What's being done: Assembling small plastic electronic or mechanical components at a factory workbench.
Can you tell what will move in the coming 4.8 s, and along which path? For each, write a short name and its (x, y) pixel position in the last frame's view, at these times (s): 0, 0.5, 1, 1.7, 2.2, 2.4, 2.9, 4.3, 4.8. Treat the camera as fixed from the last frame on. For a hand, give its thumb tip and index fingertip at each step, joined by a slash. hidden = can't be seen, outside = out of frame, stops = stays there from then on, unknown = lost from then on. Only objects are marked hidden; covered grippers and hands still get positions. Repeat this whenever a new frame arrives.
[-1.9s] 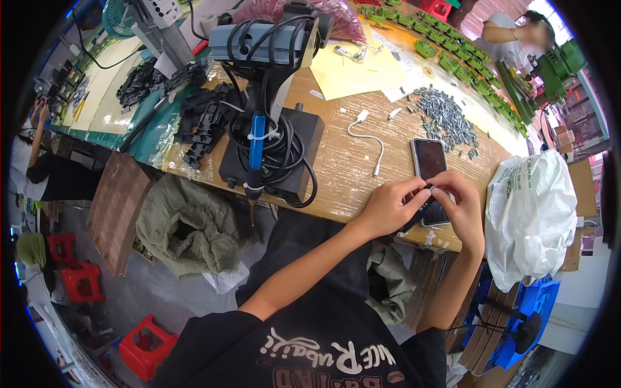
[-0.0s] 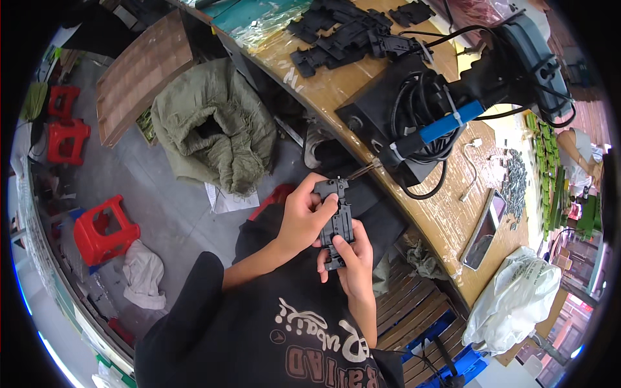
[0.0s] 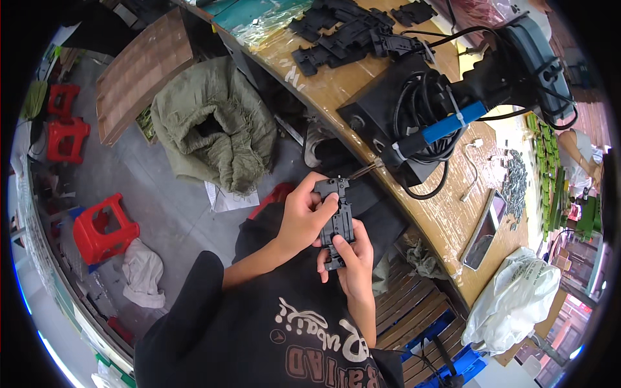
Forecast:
black plastic chassis: (336, 222) (339, 224) (339, 224) (338, 220) (336, 220) (335, 218) (335, 227) (355, 268) (410, 297)
left hand: (335, 197)/(332, 191) (338, 201)/(335, 193) (339, 202)/(334, 192) (336, 193)/(333, 185) (336, 193)/(333, 186) (335, 191)/(334, 184) (336, 205)/(342, 205) outside outside
right hand: (337, 238)/(334, 222) (340, 238)/(338, 222) (340, 238)/(338, 223) (339, 232)/(336, 221) (337, 233)/(336, 220) (336, 229)/(335, 218) (338, 239)/(336, 229) (360, 283)/(358, 279) (470, 291)/(475, 289)

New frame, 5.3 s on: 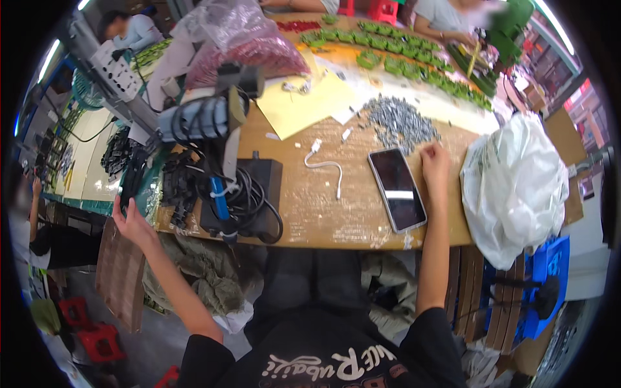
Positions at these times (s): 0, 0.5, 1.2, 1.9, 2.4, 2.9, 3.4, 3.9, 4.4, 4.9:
black plastic chassis: (133, 178) (388, 199) (385, 181) (384, 196) (386, 197) (386, 195) (389, 196) (387, 198) stops
small gray metal pin: hidden hidden (421, 156) (402, 172) (402, 172) (402, 170) (405, 172) (403, 173) (404, 178) (400, 175)
left hand: (129, 200)/(118, 197) (355, 208)/(360, 210) (383, 206)/(383, 196) (372, 211)/(372, 209) (374, 212)/(374, 210) (376, 211)/(373, 209) (376, 212)/(375, 211) (375, 214)/(375, 213) stops
right hand: (423, 152)/(426, 148) (424, 148)/(428, 143) (426, 158)/(426, 153) (407, 172)/(407, 168) (404, 171)/(406, 167) (405, 170)/(405, 164) (409, 171)/(409, 166) (406, 172)/(408, 168) (407, 177)/(410, 173) (405, 176)/(404, 167)

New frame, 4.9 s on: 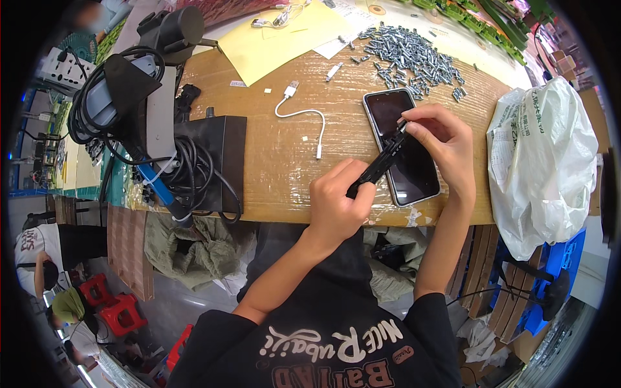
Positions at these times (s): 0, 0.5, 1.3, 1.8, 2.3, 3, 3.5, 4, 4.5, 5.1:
black plastic chassis: (380, 162) (396, 197) (232, 279) (218, 278) (216, 277) stops
small gray metal pin: (403, 126) (324, 177) (236, 238) (235, 233) (233, 233) (230, 229) (229, 230) (230, 234) (229, 235) (227, 231)
left hand: (362, 183)/(365, 178) (380, 222)/(388, 204) (239, 260)/(236, 251) (237, 259)/(234, 247) (238, 261)/(234, 250) (233, 256)/(230, 245) (235, 258)/(231, 244) (236, 262)/(230, 245) (237, 263)/(231, 247) (233, 259)/(228, 244)
right hand: (410, 129)/(409, 116) (431, 140)/(423, 139) (261, 261)/(259, 246) (257, 282)/(259, 260) (253, 296)/(254, 258) (250, 292)/(250, 255) stops

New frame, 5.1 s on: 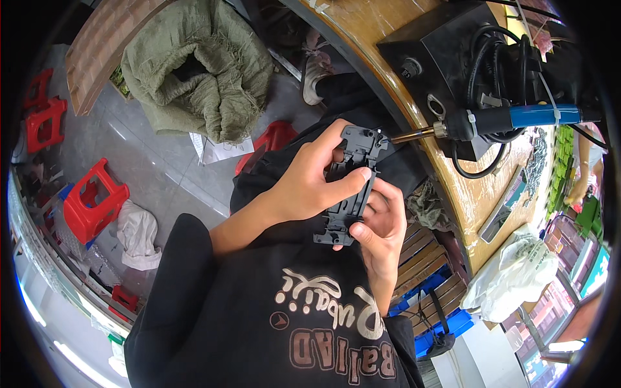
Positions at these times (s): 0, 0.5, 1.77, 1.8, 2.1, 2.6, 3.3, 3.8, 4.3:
black plastic chassis: (349, 186) (350, 186) (364, 224) (362, 223) (361, 220) (437, 261) hidden hidden hidden
black plastic chassis: hidden hidden hidden hidden hidden hidden (504, 216) (502, 197) (500, 204)
left hand: (366, 174)/(365, 146) (367, 172)/(365, 144) outside outside outside unknown
right hand: (350, 225)/(369, 176) (352, 224)/(371, 175) (361, 238)/(369, 235) (357, 237)/(364, 234) (362, 230)/(361, 227) (467, 267)/(472, 256) (515, 184)/(519, 181) (527, 197)/(528, 194) (525, 208)/(526, 198)

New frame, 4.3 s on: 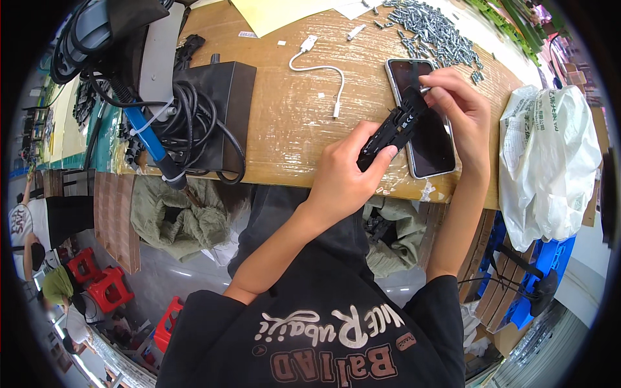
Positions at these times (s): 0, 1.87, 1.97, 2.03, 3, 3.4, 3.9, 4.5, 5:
black plastic chassis: (394, 126) (386, 124) (387, 124) (387, 127) (400, 154) (400, 155) (398, 156) (275, 284) (245, 249)
small gray metal pin: (425, 89) hidden (447, 169) (436, 138) (431, 127) (433, 128) (428, 127) (303, 177) (233, 209)
left hand: (391, 149)/(383, 137) (387, 144)/(379, 135) (387, 145)/(379, 138) (387, 147)/(379, 140) (393, 173)/(390, 156) (393, 172)/(391, 157) (393, 173)/(391, 159) (280, 253)/(313, 255) (236, 228)/(232, 221)
right hand: (434, 90)/(424, 79) (437, 167)/(433, 152) (437, 158)/(435, 148) (438, 146)/(439, 138) (438, 126)/(439, 120) (442, 128)/(443, 126) (434, 127)/(438, 124) (306, 252)/(301, 252) (259, 263)/(254, 240)

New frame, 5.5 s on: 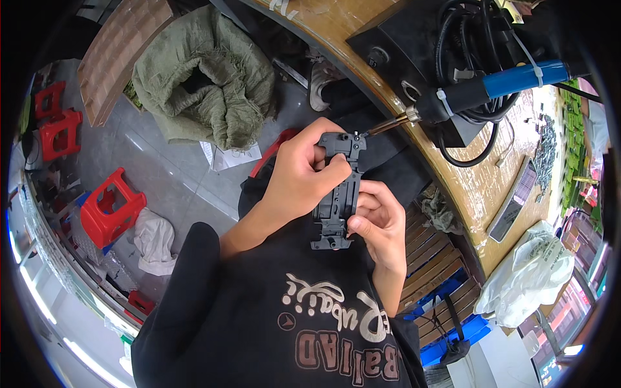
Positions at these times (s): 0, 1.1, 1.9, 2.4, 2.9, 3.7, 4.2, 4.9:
black plastic chassis: (338, 191) (335, 189) (335, 187) (333, 185) (334, 182) (337, 186) (331, 167) (384, 228)
small gray metal pin: (356, 134) (356, 132) (355, 129) (356, 128) (355, 123) (358, 122) (348, 116) hidden
left hand: (342, 160)/(341, 145) (340, 161)/(339, 143) (335, 158)/(337, 144) (338, 158)/(338, 138) (341, 151)/(339, 134) (344, 148)/(343, 131) (335, 138)/(334, 126) (382, 227)/(387, 209)
right hand: (347, 217)/(350, 184) (344, 217)/(346, 182) (341, 212)/(343, 175) (342, 213)/(343, 176) (345, 207)/(346, 173) (348, 215)/(352, 174) (340, 186)/(339, 163) (378, 247)/(382, 236)

